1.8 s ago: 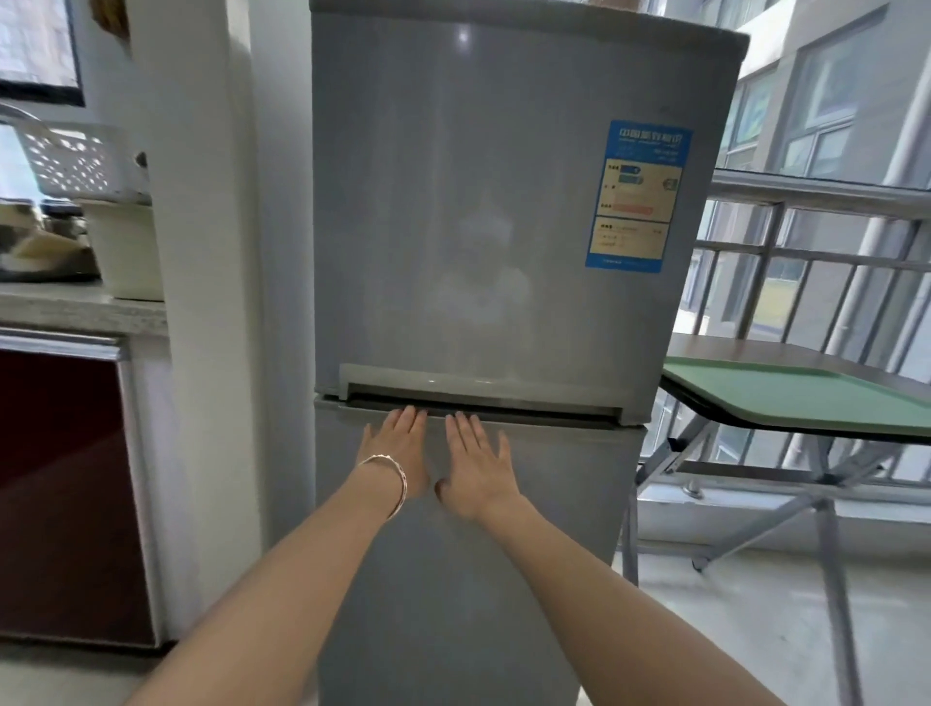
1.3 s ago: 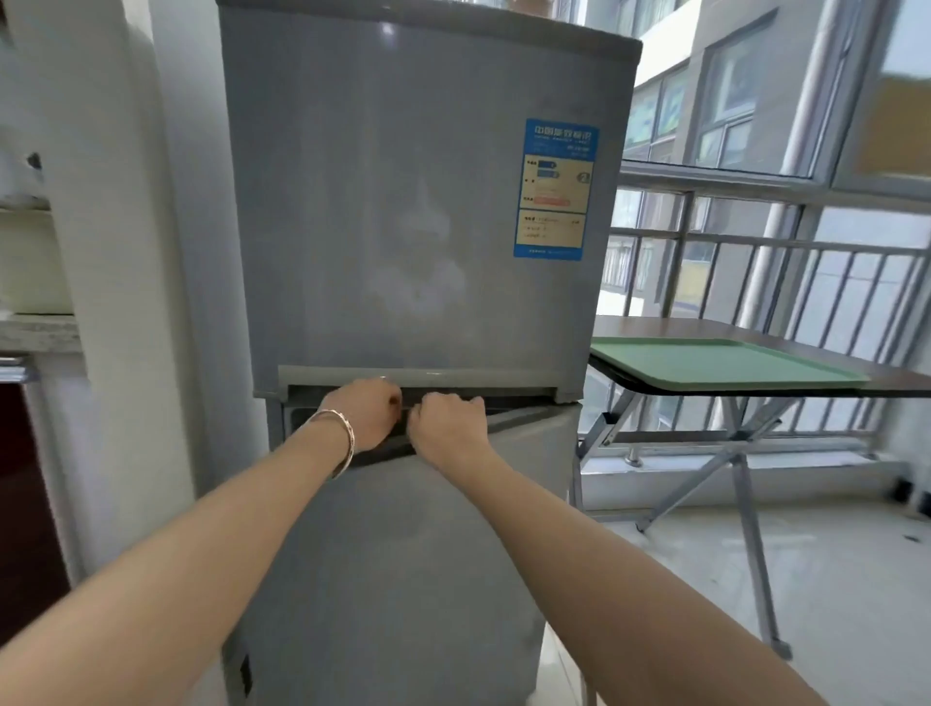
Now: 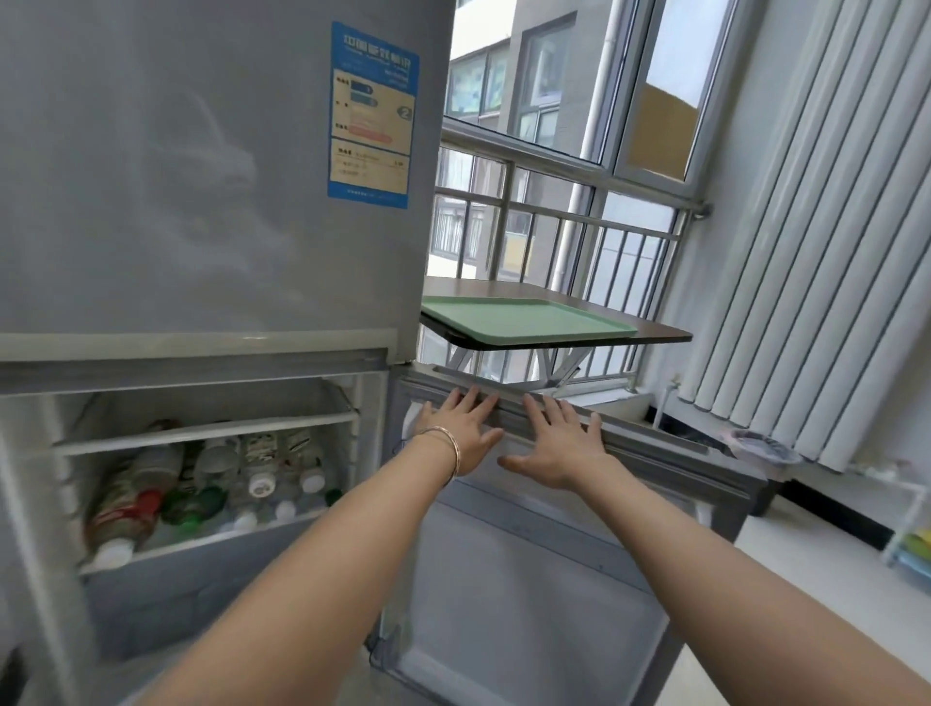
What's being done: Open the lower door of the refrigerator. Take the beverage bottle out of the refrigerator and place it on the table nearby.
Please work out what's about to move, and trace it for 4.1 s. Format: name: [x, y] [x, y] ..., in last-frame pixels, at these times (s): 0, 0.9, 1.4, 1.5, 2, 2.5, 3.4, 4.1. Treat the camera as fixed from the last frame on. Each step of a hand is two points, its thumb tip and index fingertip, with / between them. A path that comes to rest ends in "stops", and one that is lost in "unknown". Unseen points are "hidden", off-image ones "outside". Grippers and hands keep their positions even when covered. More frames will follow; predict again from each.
gray lower refrigerator door: [545, 560] [481, 459] stops
pale tea bottle with white cap and green neck band: [303, 457] [303, 457] [303, 457] [299, 455] [294, 454] [352, 428] [463, 257] [459, 259]
left hand: [499, 428]/[493, 390] [277, 481]/[264, 466] [277, 482]/[265, 474] [269, 485]/[256, 479] [286, 486]/[273, 462] [379, 432]/[373, 404] [475, 249]/[464, 256] [441, 253]/[444, 260]
right hand: [498, 454]/[529, 391] [285, 523]/[279, 478] [296, 507]/[296, 483] [293, 499]/[300, 480] [303, 459]/[291, 438] [354, 352]/[368, 326] [453, 280]/[471, 276] [459, 284]/[457, 283]

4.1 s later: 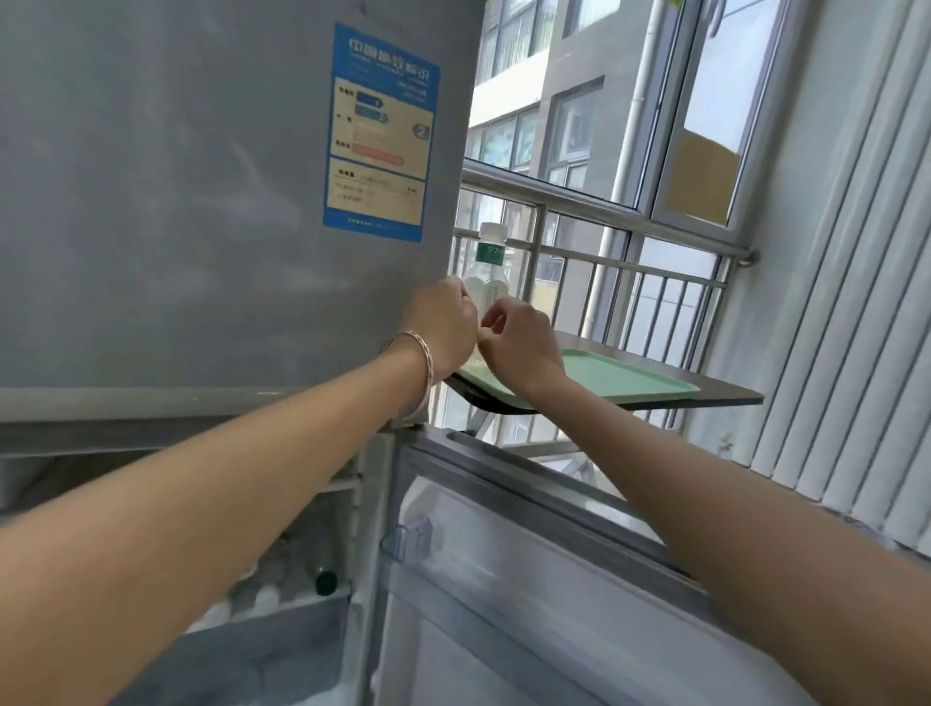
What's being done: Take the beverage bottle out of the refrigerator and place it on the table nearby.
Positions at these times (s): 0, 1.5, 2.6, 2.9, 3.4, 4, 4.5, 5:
clear bottle with yellow label and white cap: hidden [266, 539] [471, 344] [569, 274] [535, 306] [529, 312] stops
left hand: [459, 294]/[463, 303] [182, 576]/[185, 583] [519, 322]/[482, 298] [554, 261]/[531, 284] [548, 303]/[535, 321] [501, 313]/[507, 322] [263, 460]/[252, 480] [114, 565]/[104, 585]
right hand: [482, 332]/[479, 331] [266, 570]/[256, 541] [412, 391]/[500, 330] [523, 307]/[587, 295] [524, 321]/[535, 318] [504, 334]/[510, 339] [264, 488]/[276, 487] [198, 603]/[195, 583]

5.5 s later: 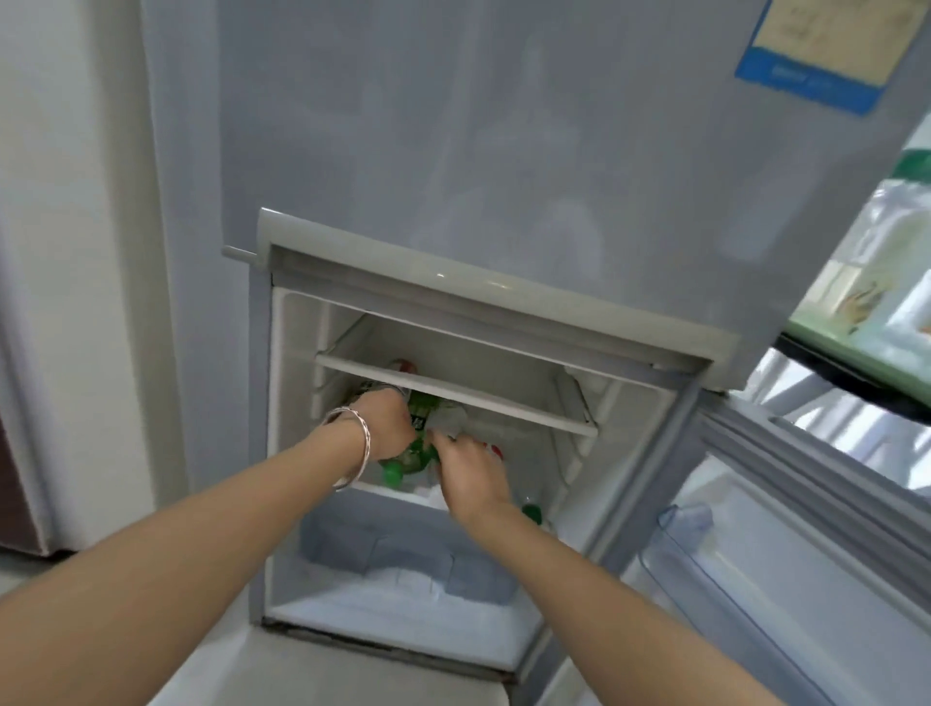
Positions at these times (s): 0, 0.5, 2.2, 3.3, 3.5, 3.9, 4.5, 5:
water bottle with green cap and green label: [448, 434] [564, 480] outside hidden hidden hidden outside outside
water bottle with red cap and red label: [396, 378] [396, 378] [396, 378] [396, 378] [396, 378] [389, 409] [448, 475] outside
left hand: [402, 426]/[399, 442] [599, 486]/[593, 435] outside [386, 425]/[378, 453] [365, 433]/[360, 445] [337, 453]/[332, 460] [475, 486]/[496, 450] outside
right hand: [458, 468]/[437, 440] [597, 371]/[619, 337] outside [387, 476]/[390, 462] [359, 466]/[362, 459] [381, 453]/[378, 428] [486, 445]/[483, 401] [870, 369]/[922, 262]

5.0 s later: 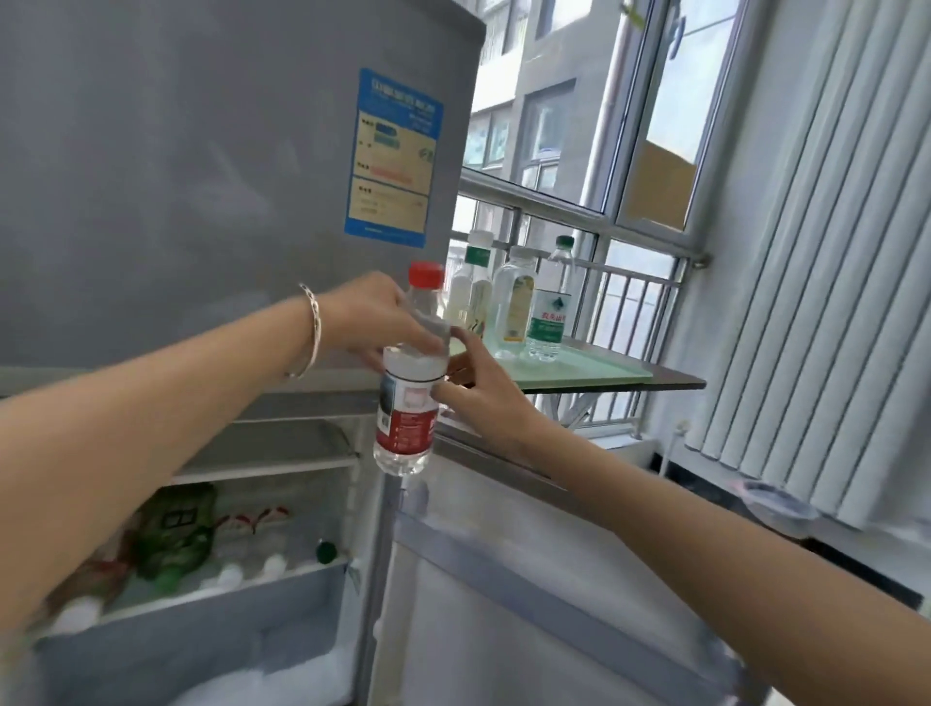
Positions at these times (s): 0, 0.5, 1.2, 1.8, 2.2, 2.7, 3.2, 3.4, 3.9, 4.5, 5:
water bottle with red cap and red label: [412, 371] [510, 279] [487, 287] stops
green grape tea bottle with white cap: [95, 579] [95, 579] [95, 579] [95, 579] [95, 579] [80, 556] [57, 566] [102, 586] [331, 363] [554, 288] [537, 294]
left hand: [450, 350]/[436, 343] [534, 281]/[516, 283] [503, 296]/[494, 293] [212, 455]/[198, 486] [74, 585]/[60, 598] outside [94, 582]/[57, 556] [171, 561]/[172, 522] [384, 326]/[365, 303] [576, 309]/[563, 307] [563, 321]/[551, 318]
right hand: [423, 388]/[440, 330] [496, 338]/[513, 294] [481, 336]/[515, 293] [223, 476]/[209, 471] [114, 628]/[111, 593] [69, 659]/[51, 616] [71, 535]/[79, 494] [120, 498]/[133, 464] [333, 460]/[347, 393] [541, 334]/[552, 316] [529, 339]/[535, 318]

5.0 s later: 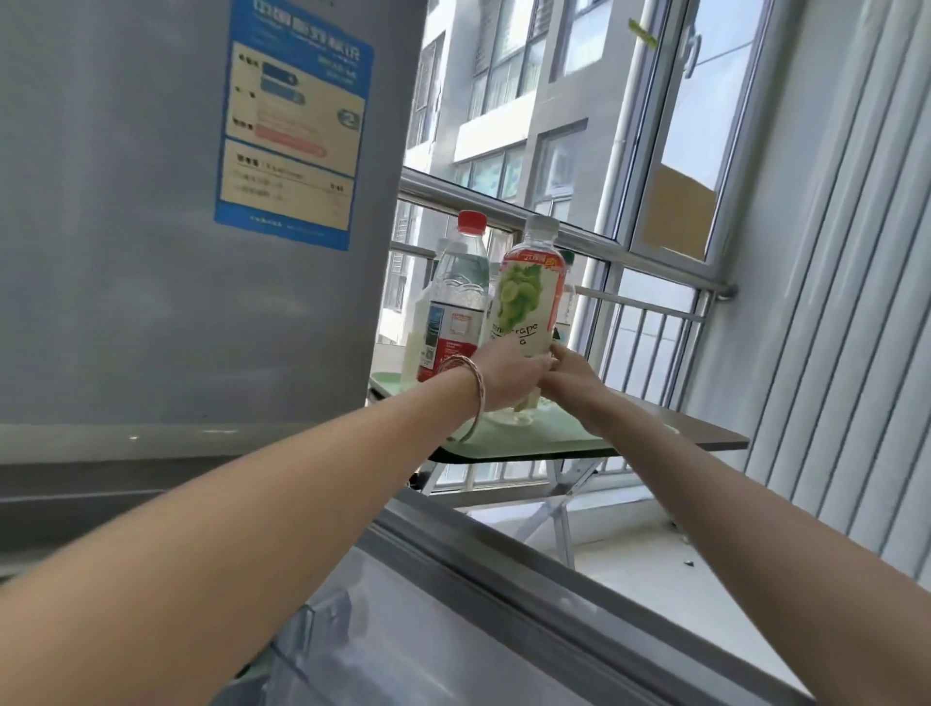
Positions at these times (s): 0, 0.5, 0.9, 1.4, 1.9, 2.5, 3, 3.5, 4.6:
green plum tea bottle with green cap: outside outside outside [20, 635] outside [214, 493] [581, 300] [590, 349] [584, 349]
left hand: [552, 356]/[538, 352] [289, 392]/[304, 407] outside outside outside [228, 517]/[259, 402] [593, 303]/[545, 253] [613, 372]/[600, 359] [13, 644]/[8, 675]
right hand: [509, 381]/[521, 352] [307, 394]/[312, 390] outside outside outside [284, 459]/[343, 332] [530, 355]/[582, 322] [569, 389]/[593, 359] [78, 665]/[103, 608]

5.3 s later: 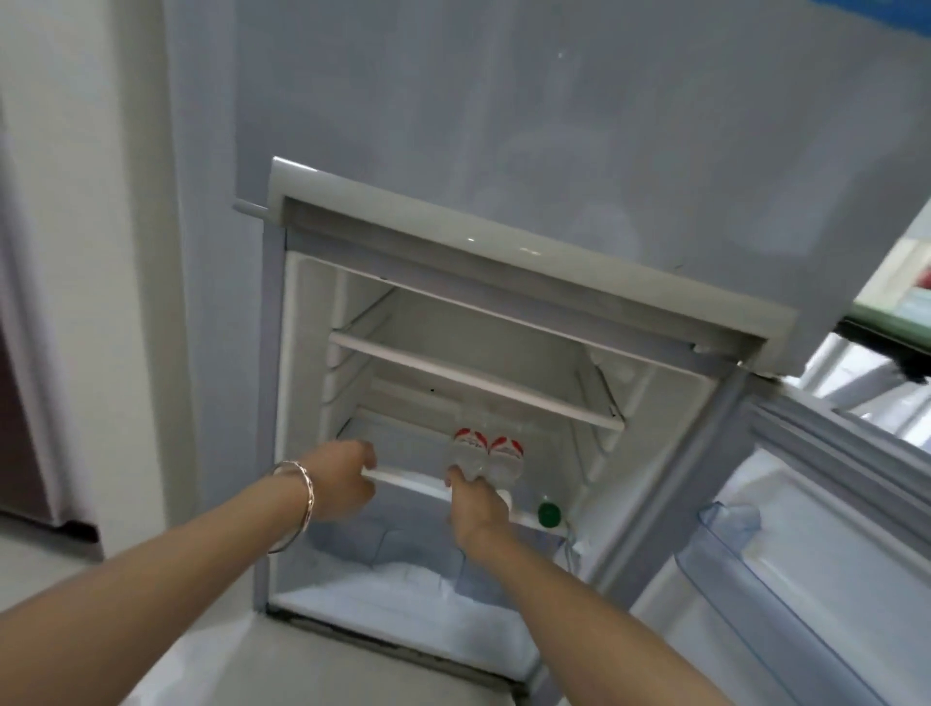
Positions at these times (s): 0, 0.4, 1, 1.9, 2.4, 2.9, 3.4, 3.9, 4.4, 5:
clear water bottle with white cap and red-white label: [467, 454] [478, 477] outside outside outside stops
clear water bottle with white cap and red-white label: [503, 466] [503, 466] [503, 466] [503, 466] [503, 466] [508, 465] [500, 465] [675, 427] outside outside
left hand: [364, 481]/[374, 465] [474, 498]/[462, 399] outside outside [507, 395]/[510, 401] [398, 475]/[409, 475] [434, 467]/[440, 448] [811, 481]/[751, 344] unknown
right hand: [462, 502]/[456, 481] [488, 427]/[491, 395] outside outside [545, 426]/[527, 412] [486, 524]/[491, 500] [520, 462]/[510, 436] [821, 374]/[825, 269] outside outside

